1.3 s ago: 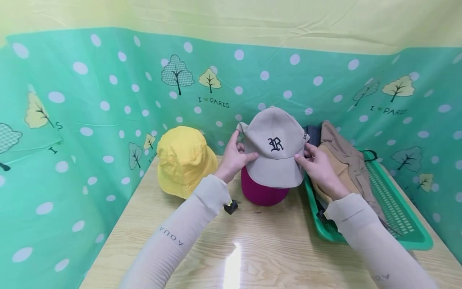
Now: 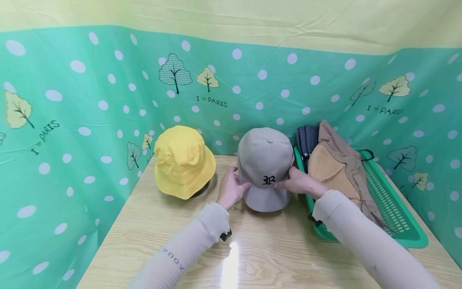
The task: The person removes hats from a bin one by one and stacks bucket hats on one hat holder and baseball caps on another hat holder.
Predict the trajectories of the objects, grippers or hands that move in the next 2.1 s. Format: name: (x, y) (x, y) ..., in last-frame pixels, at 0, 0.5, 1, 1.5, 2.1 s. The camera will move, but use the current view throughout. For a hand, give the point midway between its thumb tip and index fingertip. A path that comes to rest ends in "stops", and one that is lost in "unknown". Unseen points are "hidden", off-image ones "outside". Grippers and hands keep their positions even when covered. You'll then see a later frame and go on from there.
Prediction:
left hand: (241, 177) (242, 180) (239, 173) (254, 182) (289, 200)
right hand: (280, 175) (280, 175) (296, 170) (315, 178) (351, 171)

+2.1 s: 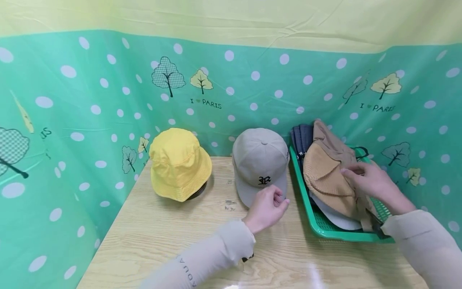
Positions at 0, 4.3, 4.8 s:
left hand: (285, 200) (310, 217) (310, 218)
right hand: (345, 169) (361, 166) unknown

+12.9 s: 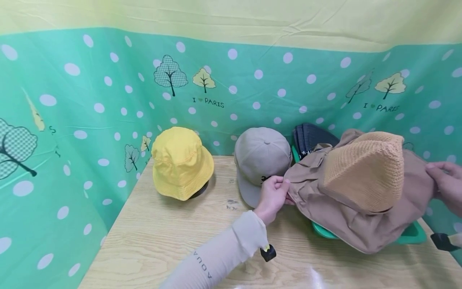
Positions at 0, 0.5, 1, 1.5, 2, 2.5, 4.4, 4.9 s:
tan sun hat with woven crown: (361, 186) (365, 176) (340, 167) (292, 158) (249, 159) (209, 153) (178, 170) (177, 165)
left hand: (290, 183) (288, 174) (264, 161) (223, 150) (182, 148) (138, 142) (136, 178) unknown

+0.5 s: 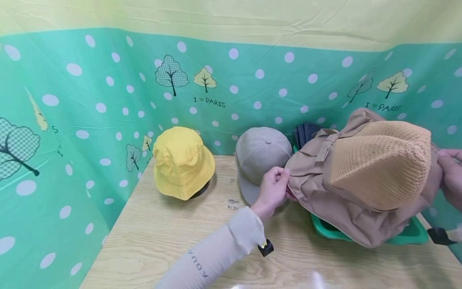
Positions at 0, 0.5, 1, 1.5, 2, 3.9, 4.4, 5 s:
tan sun hat with woven crown: (367, 177) (342, 167) (293, 158) (250, 159) (210, 153) (179, 169) (179, 165) (180, 170)
left hand: (289, 174) (265, 160) (224, 150) (183, 148) (139, 142) (137, 177) unknown

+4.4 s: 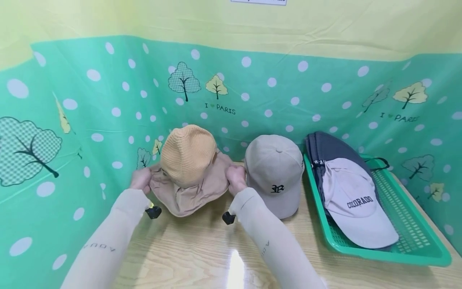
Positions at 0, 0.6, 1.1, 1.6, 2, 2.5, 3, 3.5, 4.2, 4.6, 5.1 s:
white Colorado baseball cap: (357, 201) (357, 201) (357, 201) (357, 201) (357, 201) (357, 201) (357, 201) (357, 201) (360, 204) (360, 205) (367, 207)
right hand: (226, 170) (229, 181) (232, 207) (256, 217) (284, 216) (325, 197) (348, 182) (357, 174) (355, 176) (359, 179) (371, 177)

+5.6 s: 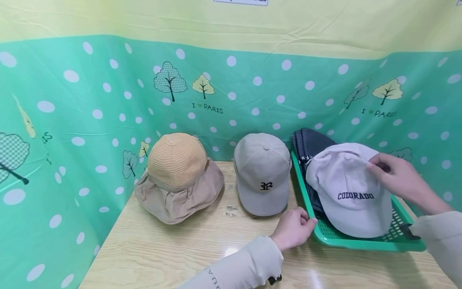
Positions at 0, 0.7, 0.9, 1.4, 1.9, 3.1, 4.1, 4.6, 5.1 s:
white Colorado baseball cap: (351, 189) (347, 183) (344, 189) (338, 201) (334, 194) (290, 140) (267, 157) (264, 168) (262, 166)
left hand: (313, 223) (307, 197) (308, 194) (309, 200) (306, 191) (251, 132) (234, 162) (234, 179) (237, 176)
right hand: (368, 167) (378, 159) (377, 162) (375, 175) (382, 188) (319, 140) (288, 164) (282, 181) (278, 179)

